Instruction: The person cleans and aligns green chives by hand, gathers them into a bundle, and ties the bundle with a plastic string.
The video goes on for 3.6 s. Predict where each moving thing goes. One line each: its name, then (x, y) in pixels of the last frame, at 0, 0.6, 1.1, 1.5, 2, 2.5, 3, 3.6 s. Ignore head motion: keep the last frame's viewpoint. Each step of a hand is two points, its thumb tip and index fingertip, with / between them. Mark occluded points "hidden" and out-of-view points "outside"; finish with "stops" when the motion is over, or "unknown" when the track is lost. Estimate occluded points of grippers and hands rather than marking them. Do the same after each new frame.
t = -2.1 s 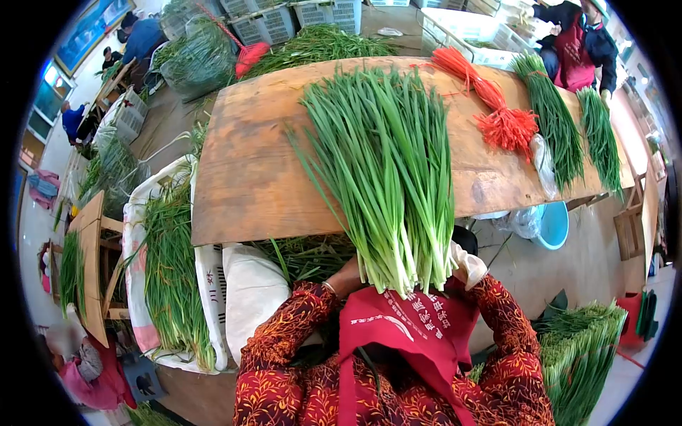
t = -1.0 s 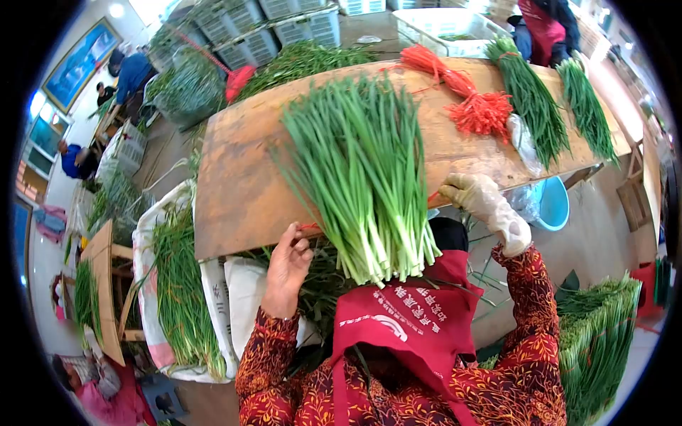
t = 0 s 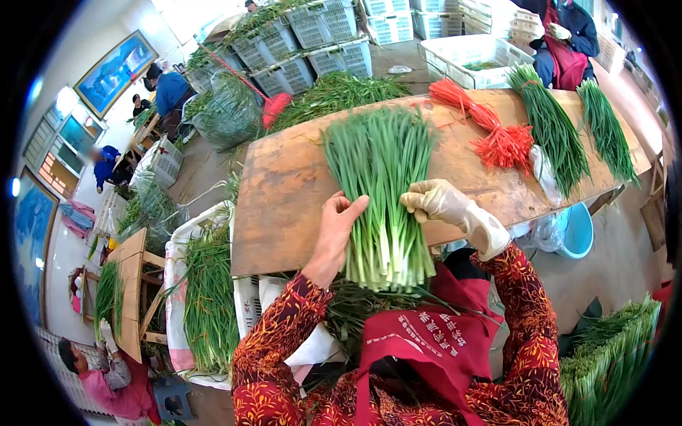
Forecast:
large bundle of green chives: (382, 192) (365, 183) (368, 181) (372, 177) (376, 178) (378, 187) (392, 186) (395, 183)
left hand: (361, 198)/(353, 204) (319, 178)/(316, 183) (331, 214)/(325, 212) (349, 249)/(322, 204) (345, 247)/(326, 209) (351, 249)/(317, 206) (354, 255)/(326, 210) (354, 255)/(323, 209)
right hand: (401, 198)/(406, 208) (335, 227)/(347, 236) (333, 226)/(342, 234) (326, 218)/(333, 228) (305, 212)/(306, 215) (311, 259)/(313, 258) (476, 138)/(477, 135) (597, 135)/(586, 144)

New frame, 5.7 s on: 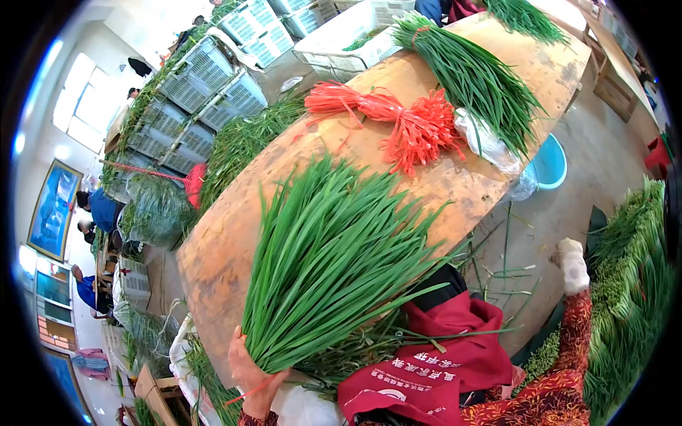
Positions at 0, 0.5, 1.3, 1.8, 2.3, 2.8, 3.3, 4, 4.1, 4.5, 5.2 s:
large bundle of green chives: (325, 272) (304, 285) (304, 286) (259, 282) (258, 285) (249, 295) (247, 302) (250, 284) (252, 280) (254, 288) (251, 290)
red plastic tying string: (254, 390) (250, 390) (249, 376) (226, 339) (230, 336) (221, 334) (224, 338) (226, 340) (227, 338) (227, 337) (211, 336)
left hand: (288, 359)/(243, 336) (286, 358)/(239, 335) (283, 361)/(233, 332) (254, 343)/(239, 315) (257, 342)/(243, 315) (252, 340)/(248, 317) (243, 343)/(249, 321) (241, 339)/(244, 319) (243, 339)/(244, 318) (241, 337)/(249, 323) (265, 345)/(249, 320)
right hand: (553, 257)/(556, 249) (331, 263)/(315, 224) (447, 311)/(445, 305) (378, 348)/(379, 340) (289, 365)/(287, 356) (257, 368)/(254, 358) (321, 416)/(319, 411) (265, 339)/(268, 334) (270, 325)/(278, 321) (357, 307)/(362, 294) (219, 352)/(221, 339)

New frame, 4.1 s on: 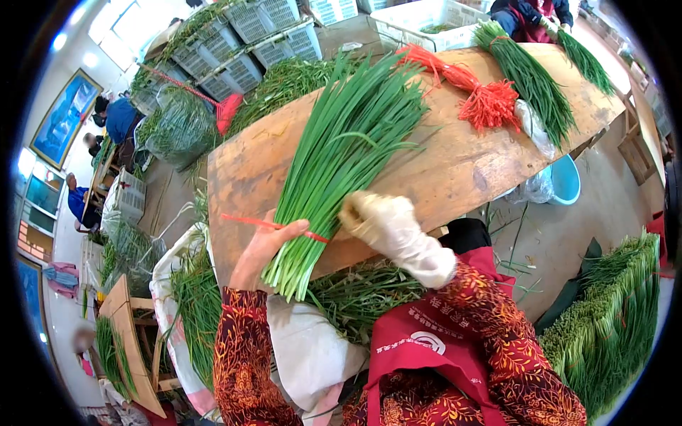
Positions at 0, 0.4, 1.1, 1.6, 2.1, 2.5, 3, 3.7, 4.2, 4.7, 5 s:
large bundle of green chives: (336, 165) (337, 172) (333, 173) (332, 180) (334, 170) (325, 192) (319, 192) (310, 202) stops
red plastic tying string: (277, 226) (277, 225) (257, 220) (339, 199) (316, 232) (321, 229) (317, 224) (320, 222) (325, 222) stops
left hand: (305, 224)/(300, 211) (302, 223)/(305, 217) (322, 240)/(304, 215) (325, 245)/(295, 215) (330, 247)/(298, 213) (279, 220)/(297, 215) (262, 197)/(276, 200) (278, 212)/(280, 207) (285, 208)/(285, 203) stops
right hand: (347, 211)/(356, 209) (444, 204)/(445, 198) (273, 232)/(277, 220) (338, 211)/(338, 205) (280, 217)/(281, 207) (279, 214)/(285, 206) (287, 209)/(297, 205) stops

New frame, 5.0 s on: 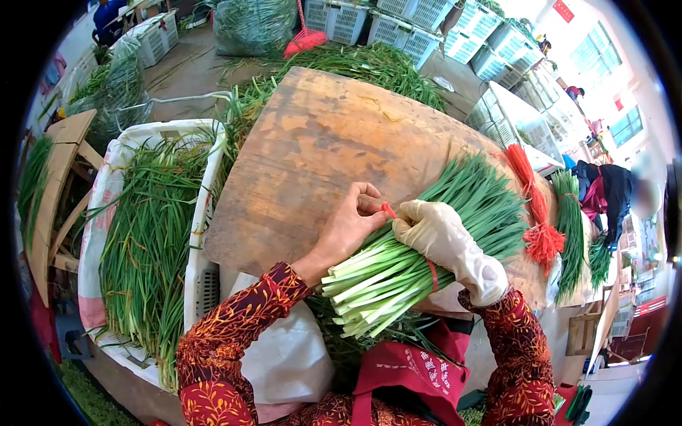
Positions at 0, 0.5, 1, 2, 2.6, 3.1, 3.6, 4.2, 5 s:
large bundle of green chives: (432, 234) (431, 232) (436, 232) (491, 252) (505, 257) (491, 253) (477, 262) (469, 277) (581, 241)
red plastic tying string: (430, 265) (430, 264) (430, 266) (443, 271) (443, 287) (433, 279) (430, 271) (446, 304) (532, 311)
left hand: (388, 215)/(375, 197) (394, 219)/(386, 196) (387, 214)/(387, 209) (443, 244)/(446, 236) (441, 283)/(442, 235) (412, 283)/(423, 224) (435, 261)/(404, 245) (433, 307)/(408, 283) (533, 329)/(527, 257)
right hand: (397, 222)/(398, 219) (397, 220)/(400, 220) (398, 217)/(399, 216) (447, 260)/(448, 236) (447, 264)/(450, 249) (432, 292)/(433, 280) (437, 323)/(407, 320) (467, 321)/(424, 308) (544, 336)/(537, 275)

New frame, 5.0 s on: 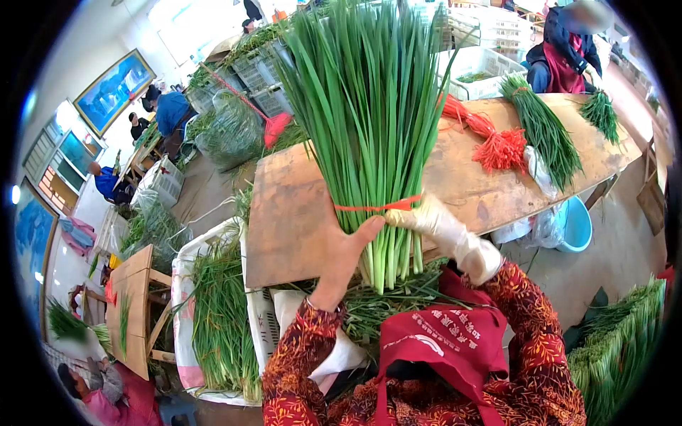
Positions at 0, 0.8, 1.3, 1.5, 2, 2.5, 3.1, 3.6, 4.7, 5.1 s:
large bundle of green chives: (373, 138) (403, 134) (396, 113) (416, 125) (403, 126) (396, 121) (398, 113) (396, 103) (313, 211) (350, 227)
red plastic tying string: (378, 207) (412, 206) (415, 198) (412, 199) (407, 200) (408, 204) (414, 197) (411, 194) (419, 184) (390, 221)
left hand: (382, 218)/(343, 180) (411, 218)/(401, 195) (413, 201)/(408, 188) (404, 214)/(400, 205) (401, 214)/(378, 171) (411, 209)/(409, 188) (408, 209)/(410, 203) (400, 171)/(379, 129) (226, 225)/(242, 203) (249, 250)/(221, 221)
right hand: (386, 217)/(379, 183) (422, 204)/(416, 192) (413, 200)/(409, 185) (418, 209)/(411, 208) (416, 203)/(411, 195) (416, 202)/(410, 199) (419, 186)/(411, 185) (418, 162)/(416, 129) (293, 208)/(292, 178) (300, 260)/(296, 230)

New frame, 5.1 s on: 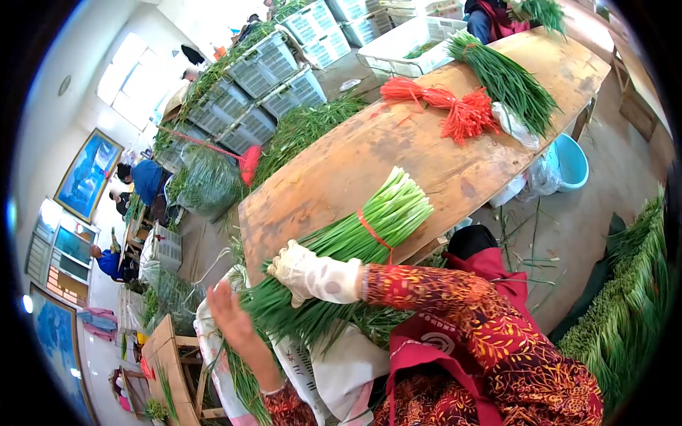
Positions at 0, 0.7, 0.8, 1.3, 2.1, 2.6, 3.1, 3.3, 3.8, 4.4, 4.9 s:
large bundle of green chives: (336, 250) (347, 248) (345, 251) (326, 254) (329, 256) (333, 260) (321, 264) (320, 270) (325, 254) (326, 247) (325, 246)
red plastic tying string: (373, 232) (392, 265) (392, 260) (384, 257) (374, 241) (378, 243) (382, 241) (384, 240) (377, 228) (361, 224) (360, 225)
left hand: (240, 310)/(209, 289) (412, 231)/(379, 178) (405, 235)/(374, 179) (393, 239)/(360, 198) (392, 243)/(357, 196) (380, 264)/(360, 213) (384, 254)/(359, 212) (392, 249)/(360, 199) (387, 237)/(355, 200) (368, 228)/(345, 190) (360, 225)/(345, 190)
right hand: (298, 297)/(285, 270) (418, 159)/(396, 163) (429, 158)/(416, 151) (381, 199)/(382, 190) (500, 169)/(502, 165) (386, 261)/(387, 272) (383, 260)/(392, 268) (397, 249)/(405, 257) (391, 229)/(397, 243) (372, 237)/(363, 234) (368, 237)/(362, 242)

